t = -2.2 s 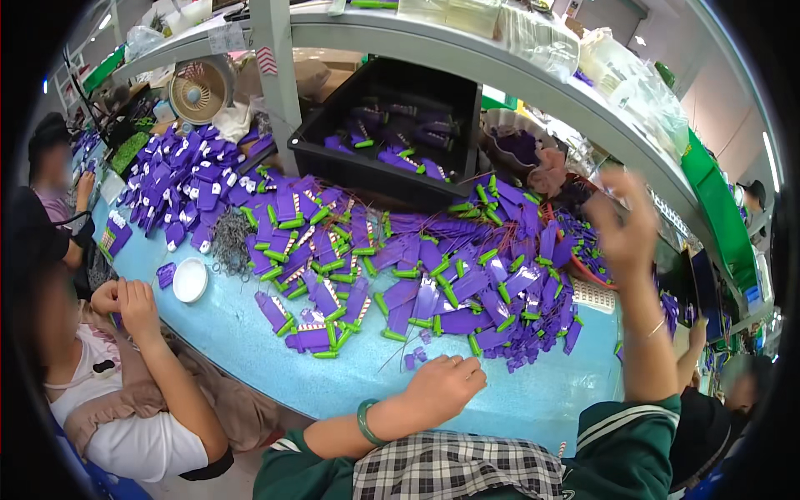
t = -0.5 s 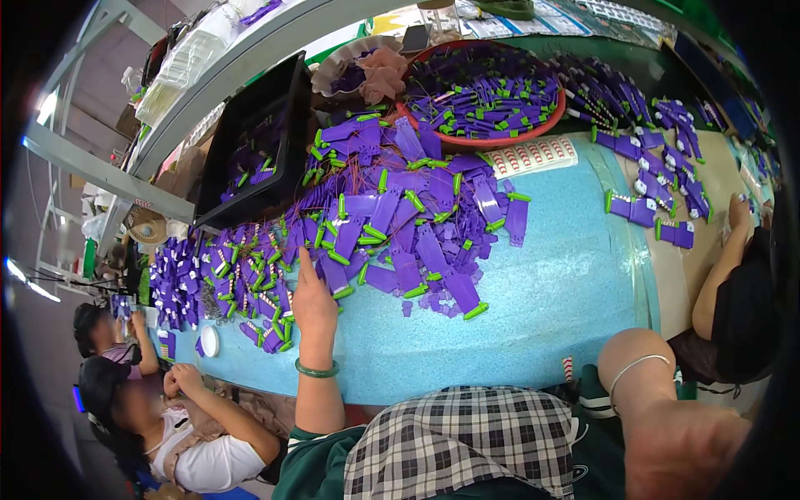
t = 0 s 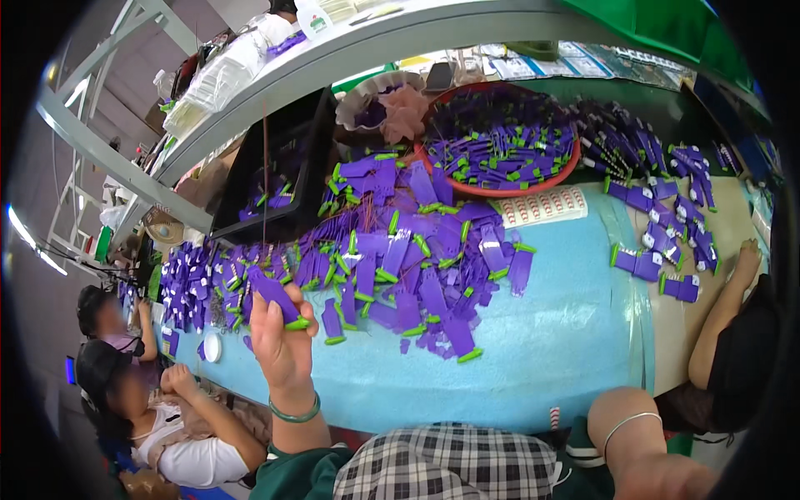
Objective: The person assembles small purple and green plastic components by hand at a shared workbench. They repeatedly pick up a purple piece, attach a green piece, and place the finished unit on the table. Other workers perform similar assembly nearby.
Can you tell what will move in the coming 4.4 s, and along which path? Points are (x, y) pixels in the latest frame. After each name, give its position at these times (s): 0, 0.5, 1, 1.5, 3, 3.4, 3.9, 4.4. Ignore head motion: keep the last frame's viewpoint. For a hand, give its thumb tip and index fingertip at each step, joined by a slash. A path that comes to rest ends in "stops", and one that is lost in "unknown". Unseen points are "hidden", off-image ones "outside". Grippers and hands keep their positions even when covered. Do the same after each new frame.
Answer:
purple plastic piece with green end: (276, 299) (443, 350) (397, 311) (436, 342) (410, 372) (401, 379) (379, 366) (388, 372)
red and white sticker sheet: (542, 206) (542, 206) (537, 210) (510, 314) (448, 388) (478, 388) stops
left hand: (280, 301)/(280, 284) (447, 362)/(458, 354) (408, 319)/(416, 306) (444, 348)/(456, 340) (427, 376)/(430, 374) (418, 382)/(426, 386) (387, 370)/(389, 364) (408, 379)/(409, 377)

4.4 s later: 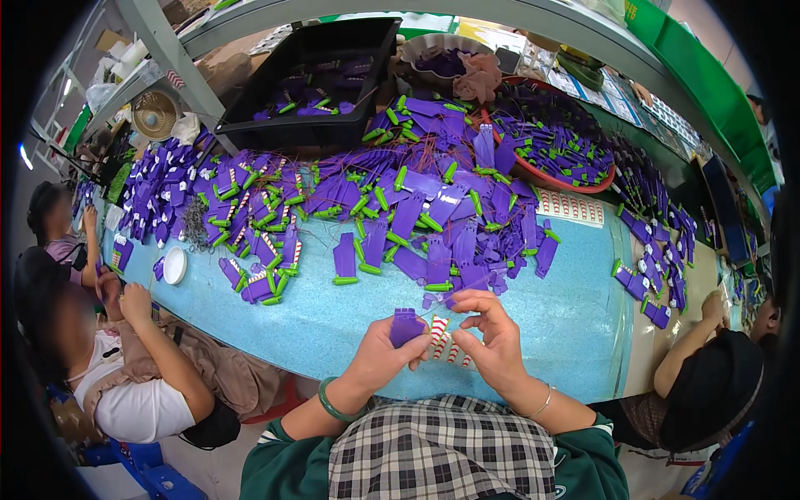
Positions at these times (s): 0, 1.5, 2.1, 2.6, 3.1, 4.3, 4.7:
purple plastic piece with green end: (408, 329) (414, 324) (416, 328) (428, 342) (437, 352) (449, 353) (540, 285)
left hand: (430, 340)/(429, 338) (418, 343)/(428, 310) (431, 345)/(435, 325) (424, 336)/(446, 352) (439, 350)/(437, 352) (436, 352)/(440, 350) (492, 288)/(492, 281)
right hand: (449, 331)/(452, 321) (429, 337)/(437, 336) (431, 337)/(440, 340) (424, 356)/(420, 325) (460, 321)/(435, 313) (476, 355)/(473, 364) (534, 307)/(540, 294)

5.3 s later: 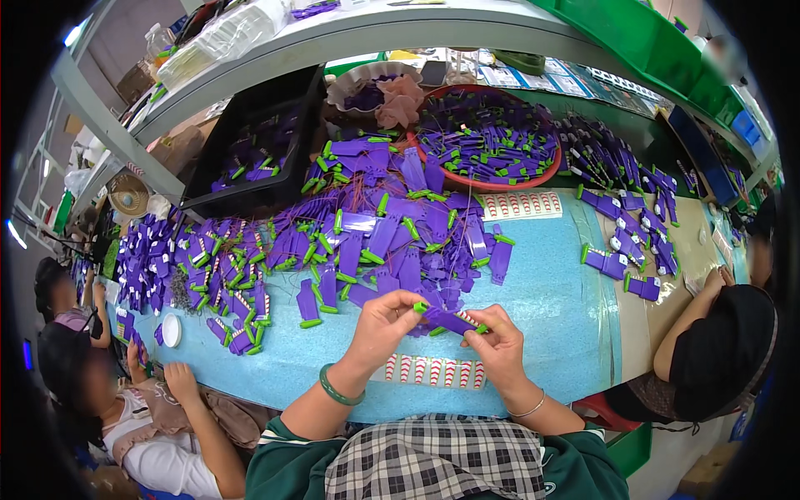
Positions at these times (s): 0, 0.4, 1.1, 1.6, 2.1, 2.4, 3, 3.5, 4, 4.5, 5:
purple plastic piece with green end: (450, 321) (440, 335) (433, 355) (431, 364) (402, 373) (398, 382) (324, 332) (426, 364) (432, 374) (538, 315) (542, 317)
purple plastic piece with green end: (431, 308) (431, 308) (431, 308) (431, 308) (431, 308) (431, 308) (431, 308) (431, 308) (431, 308) (437, 306) (325, 304)
small purple plastic cap: hidden hidden hidden hidden hidden hidden (468, 304) (437, 356) (437, 370) hidden hidden
left hand: (420, 312)/(427, 302) (406, 329)/(415, 320) (407, 356)/(416, 342) (407, 364)/(415, 352) (419, 387)/(423, 373) (402, 389)/(404, 381) (334, 330)/(343, 320) (438, 373)/(434, 365) (444, 378)/(443, 380) (427, 316)/(444, 302) (304, 303)/(330, 284)
right hand: (466, 336)/(466, 315) (463, 345)/(458, 330) (457, 364)/(449, 349) (450, 376)/(442, 358) (440, 379)/(448, 371) (441, 372)/(448, 363) (475, 311)/(478, 306) (439, 362)/(448, 360) (438, 367)/(447, 365) (491, 349)/(494, 329) (451, 391)/(445, 366)

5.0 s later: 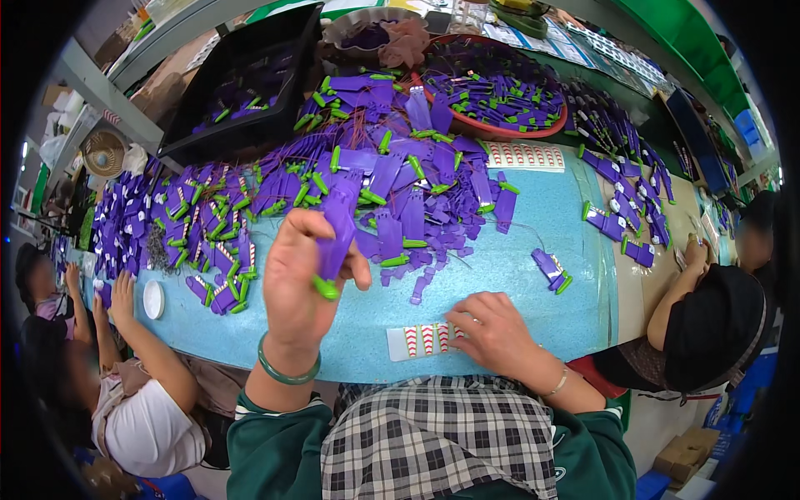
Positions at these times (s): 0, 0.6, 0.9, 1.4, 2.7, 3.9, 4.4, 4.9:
purple plastic piece with green end: (334, 240) (380, 314) (383, 322) (384, 298) (393, 315) (411, 337) (418, 338) (490, 261)
left hand: (306, 242)/(336, 220) (392, 323)/(400, 314) (402, 331)/(404, 326) (396, 311)/(401, 285) (415, 330)/(420, 313) (401, 346)/(406, 352) (405, 340)/(409, 343) (434, 246)/(437, 239)
right hand: (454, 347)/(448, 319) (417, 334)/(417, 328) (424, 325)/(423, 314) (415, 315)/(420, 309) (414, 320)/(426, 313) (411, 313)/(419, 326) (438, 353)/(441, 370) (485, 277)/(485, 263)

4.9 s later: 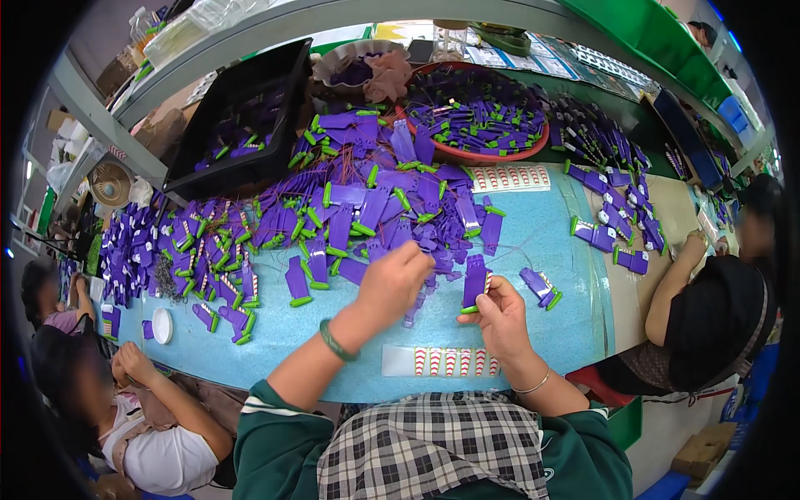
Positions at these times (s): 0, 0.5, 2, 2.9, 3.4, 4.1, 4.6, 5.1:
purple plastic piece with green end: (475, 284) (458, 306) (409, 349) (337, 313) (422, 337) (431, 346) (524, 293) (524, 293)
purple plastic piece with green end: (380, 268) (380, 268) (380, 268) (380, 268) (380, 268) (380, 268) (387, 262) (235, 278)
small purple plastic cap: hidden hidden hidden (422, 315) (427, 326) (433, 340) hidden hidden
left hand: (424, 273)/(426, 266) (422, 283)/(416, 279) (421, 356)/(420, 346) (337, 301)/(344, 298) (430, 341)/(426, 337) (438, 343)/(437, 340) (386, 269)/(373, 239) (241, 279)/(220, 246)
right hand: (474, 299)/(473, 286) (468, 319)/(463, 296) (445, 359)/(436, 342) (427, 320)/(427, 310) (432, 331)/(435, 324) (440, 331)/(446, 328) (444, 367)/(443, 346) (421, 364)/(421, 352)

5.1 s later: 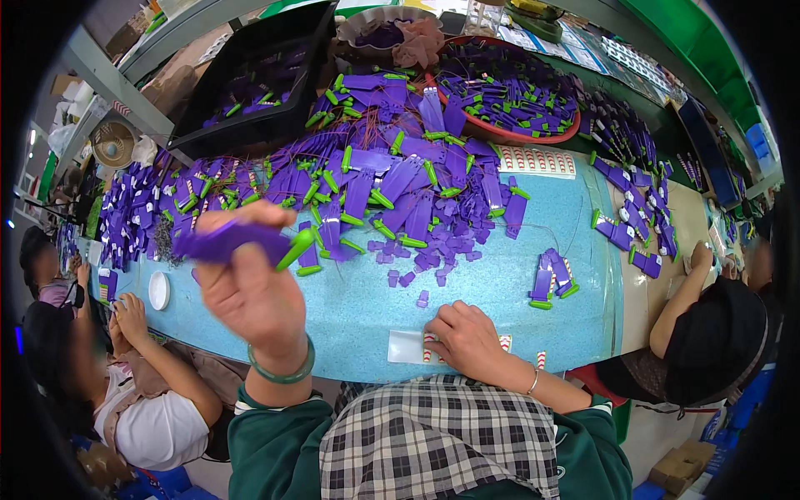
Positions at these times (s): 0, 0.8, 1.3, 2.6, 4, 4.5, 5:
purple plastic piece with green end: (244, 242) (402, 319) (403, 301) (410, 305) (428, 338) (431, 335) (517, 262)
left hand: (250, 243)/(228, 204) (420, 334)/(422, 330) (414, 311)/(421, 294) (427, 323)/(432, 303) (411, 341)/(416, 350) (411, 335)/(415, 340) (431, 252)/(430, 247)
right hand: (430, 345)/(432, 332) (441, 328)/(441, 320) (429, 315)/(432, 304) (431, 312)/(443, 316) (421, 309)/(432, 320) (447, 348)/(449, 365) (508, 281)/(507, 263)

